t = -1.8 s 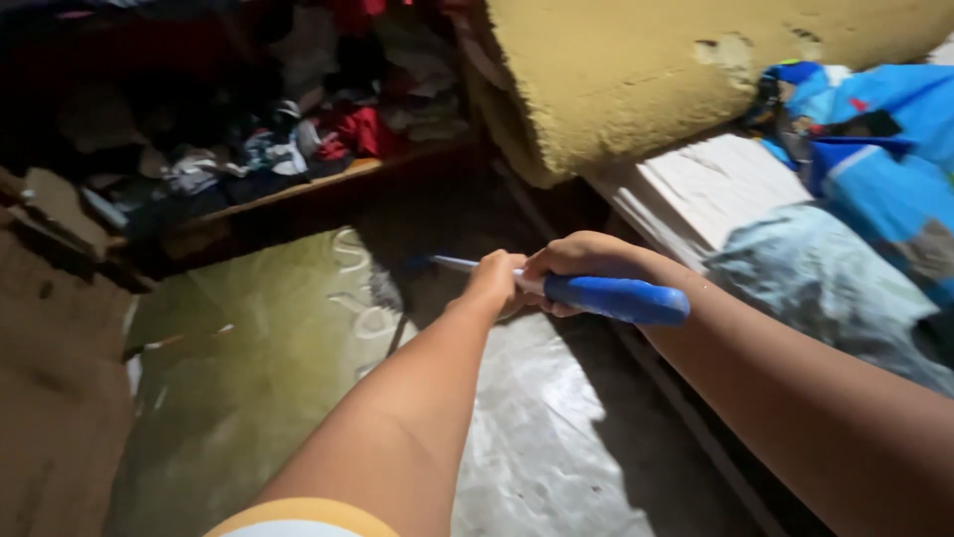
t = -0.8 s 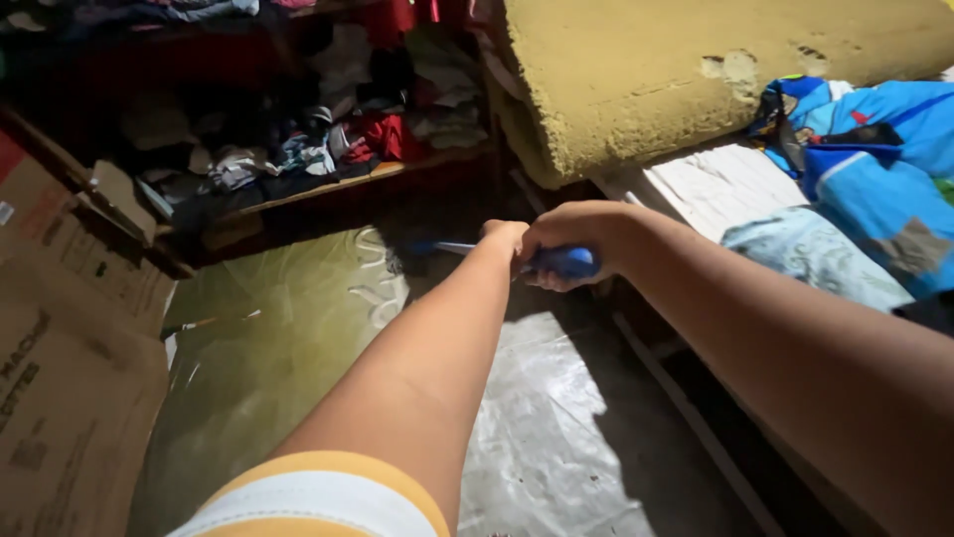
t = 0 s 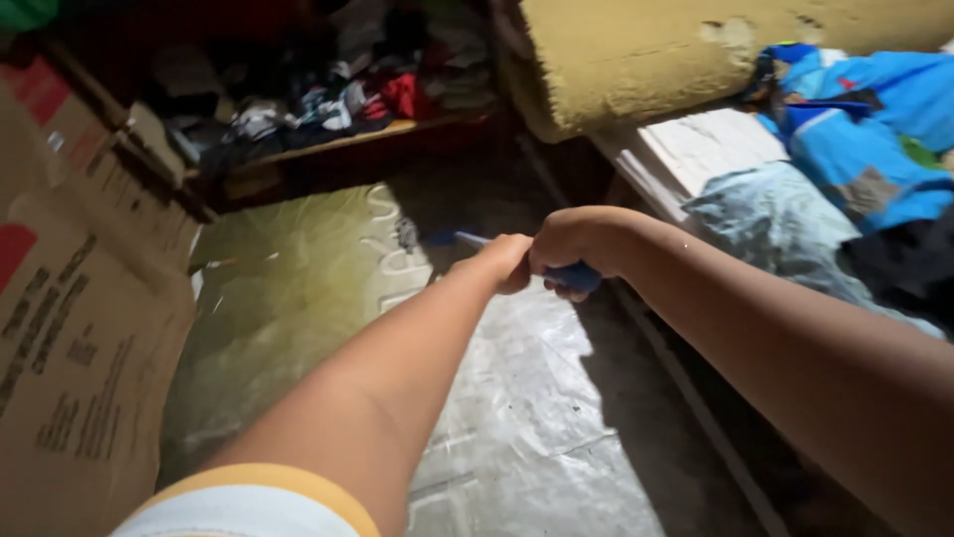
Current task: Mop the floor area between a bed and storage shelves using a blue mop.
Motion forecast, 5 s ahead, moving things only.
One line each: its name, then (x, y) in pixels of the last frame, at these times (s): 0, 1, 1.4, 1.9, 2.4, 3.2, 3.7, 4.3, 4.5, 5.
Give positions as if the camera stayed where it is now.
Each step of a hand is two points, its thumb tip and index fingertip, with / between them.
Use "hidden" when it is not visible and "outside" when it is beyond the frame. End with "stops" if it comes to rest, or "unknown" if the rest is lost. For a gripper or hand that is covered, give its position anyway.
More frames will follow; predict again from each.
blue-handled string mop: (487, 245) (519, 236) (595, 304) (604, 336) (584, 235) (573, 177) (587, 253) (587, 291) (584, 285) (565, 208)
left hand: (530, 272)/(537, 267) (560, 270)/(560, 251) (647, 344)/(646, 319) (653, 378)/(663, 343) (604, 283)/(613, 260) (584, 216)/(599, 199) (610, 308)/(624, 286) (604, 345)/(617, 318) (600, 337)/(612, 311) (567, 252)/(585, 237)
right hand: (534, 267)/(541, 273) (556, 250)/(562, 256) (661, 332)/(662, 340) (664, 364)/(664, 374) (610, 254)/(611, 265) (586, 192)/(585, 197) (616, 277)/(613, 286) (608, 314)/(606, 324) (602, 303)/(601, 314) (578, 227)/(577, 240)

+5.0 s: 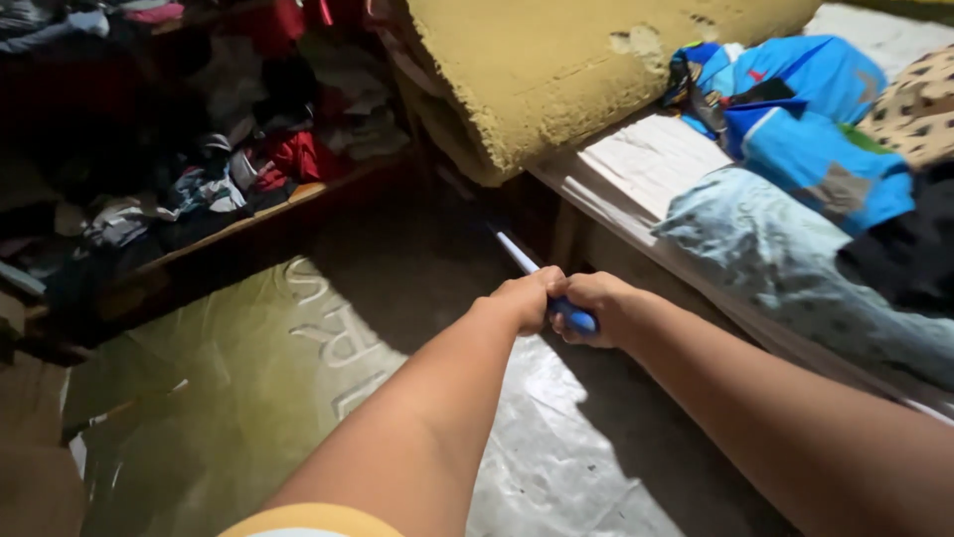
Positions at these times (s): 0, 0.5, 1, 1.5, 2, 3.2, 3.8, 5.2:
blue-handled string mop: (531, 267) (497, 215) (509, 242) (508, 335) (477, 317) (497, 248) (470, 367) (379, 358)
left hand: (547, 315)/(561, 293) (511, 251)/(525, 235) (518, 287)/(537, 265) (530, 390)/(547, 362) (484, 366)/(508, 331) (542, 297)/(543, 296) (536, 434)/(532, 414) (445, 389)/(435, 341)
right hand: (550, 285)/(553, 299) (512, 231)/(513, 241) (528, 258)/(529, 265) (535, 356)/(534, 367) (487, 332)/(488, 344) (485, 289)/(499, 303) (510, 465)/(518, 464) (426, 428)/(434, 420)

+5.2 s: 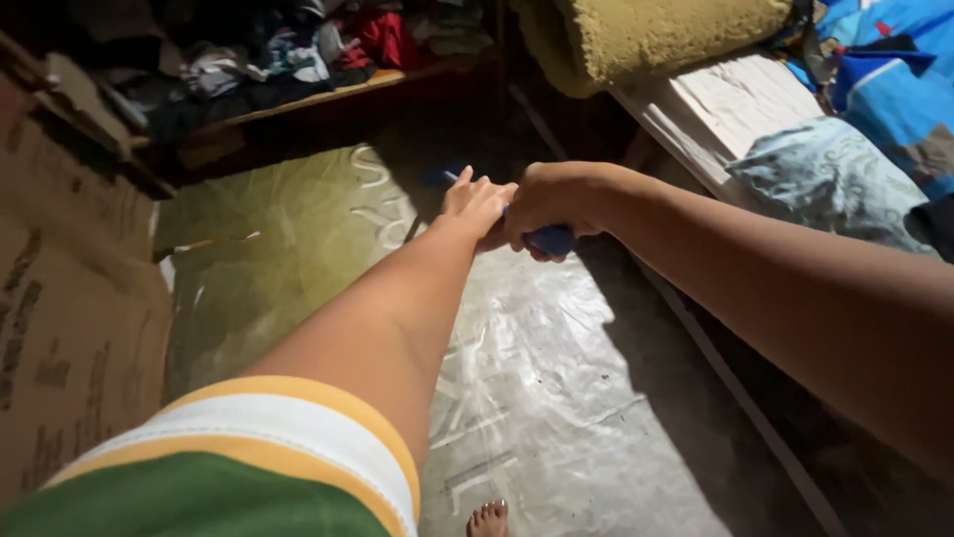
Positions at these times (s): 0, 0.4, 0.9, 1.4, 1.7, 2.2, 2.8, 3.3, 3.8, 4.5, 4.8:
blue-handled string mop: (471, 191) (482, 266) (475, 356) (409, 301) (394, 289) (477, 365) (563, 464) (427, 395) (304, 378) outside outside
left hand: (516, 243)/(514, 200) (541, 283)/(533, 258) (521, 358)/(521, 327) (473, 308)/(464, 279) (451, 301)/(449, 288) (530, 374)/(526, 339) (634, 465)/(616, 422) (520, 393)/(496, 362) (399, 381)/(383, 359) (490, 497)/(467, 476) (487, 498)/(465, 482)
right hand: (514, 246)/(521, 242) (575, 328)/(583, 321) (600, 414)/(607, 403) (496, 338)/(505, 333) (470, 347)/(480, 341) (614, 445)/(605, 427) outside (548, 464)/(555, 455) (390, 463)/(406, 449) outside outside

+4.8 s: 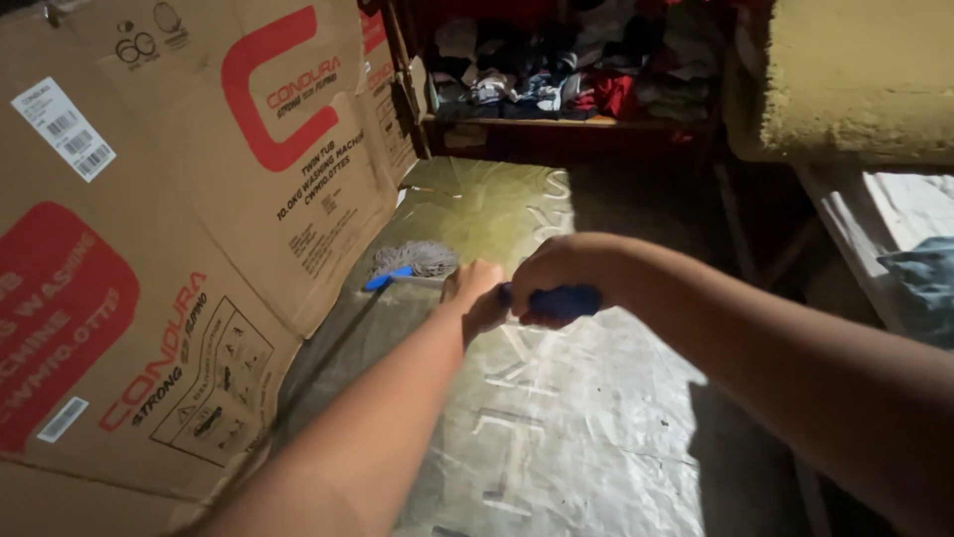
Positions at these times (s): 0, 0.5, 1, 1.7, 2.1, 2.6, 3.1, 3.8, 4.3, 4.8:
blue-handled string mop: (450, 283) (397, 237) (418, 230) (485, 337) (528, 250) (527, 286) (553, 345) (684, 439) (604, 363) (516, 302)
left hand: (506, 303)/(499, 296) (445, 264)/(441, 261) (460, 245)/(461, 221) (507, 325)/(492, 257) (551, 260)/(547, 226) (556, 297)/(556, 275) (562, 354)/(567, 333) (655, 383)/(653, 390) (586, 327)/(588, 338) (527, 293)/(511, 292)
right hand: (517, 310)/(522, 311) (424, 270)/(432, 271) (421, 249)/(402, 221) (488, 351)/(492, 340) (565, 221)/(559, 213) (589, 287)/(576, 276) (615, 400)/(599, 378) (878, 521)/(843, 500) (715, 392)/(688, 386) (566, 307)/(550, 303)

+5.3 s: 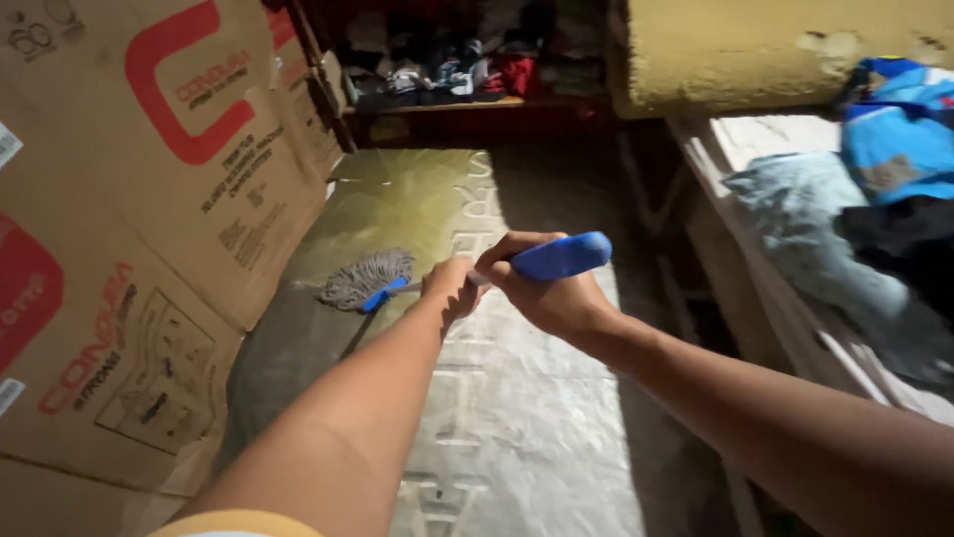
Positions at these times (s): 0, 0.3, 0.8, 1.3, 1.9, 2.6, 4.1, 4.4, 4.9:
blue-handled string mop: (459, 279) (558, 320) (563, 309) (463, 230) (335, 213) (438, 220) (536, 209) (524, 173) (517, 169)
left hand: (491, 286)/(482, 275) (565, 318)/(566, 306) (559, 314)/(566, 297) (471, 245)/(469, 242) (366, 232)/(360, 233) (459, 234)/(456, 233) (560, 242)/(558, 228) (554, 198)/(551, 193) (551, 185)/(544, 187)
right hand: (484, 268)/(479, 268) (631, 318)/(614, 317) (628, 301)/(610, 300) (494, 210)/(483, 212) (340, 203)/(335, 204) (456, 206)/(446, 204) (564, 200)/(560, 198) (552, 167)/(544, 163) (546, 163)/(537, 165)

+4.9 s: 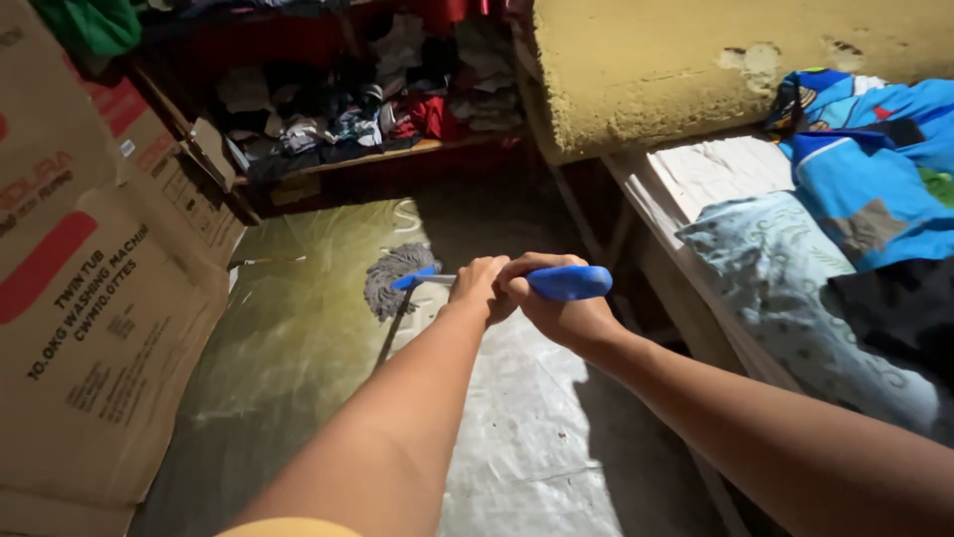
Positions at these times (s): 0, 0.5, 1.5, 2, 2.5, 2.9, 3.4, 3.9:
blue-handled string mop: (471, 279) (486, 305) (430, 212) (516, 258) (592, 346) (575, 292) (557, 203) (559, 207)
left hand: (516, 281)/(507, 281) (529, 303)/(522, 300) (472, 238)/(465, 232) (565, 278)/(561, 271) (640, 355)/(641, 345) (618, 300)/(622, 295) (592, 233)/(590, 228) (594, 226)/(591, 223)
right hand: (513, 285)/(500, 286) (523, 307)/(514, 312) (451, 208)/(446, 206) (571, 268)/(559, 260) (674, 370)/(667, 362) (651, 286)/(643, 282) (594, 207)/(590, 205) (605, 202)/(597, 199)

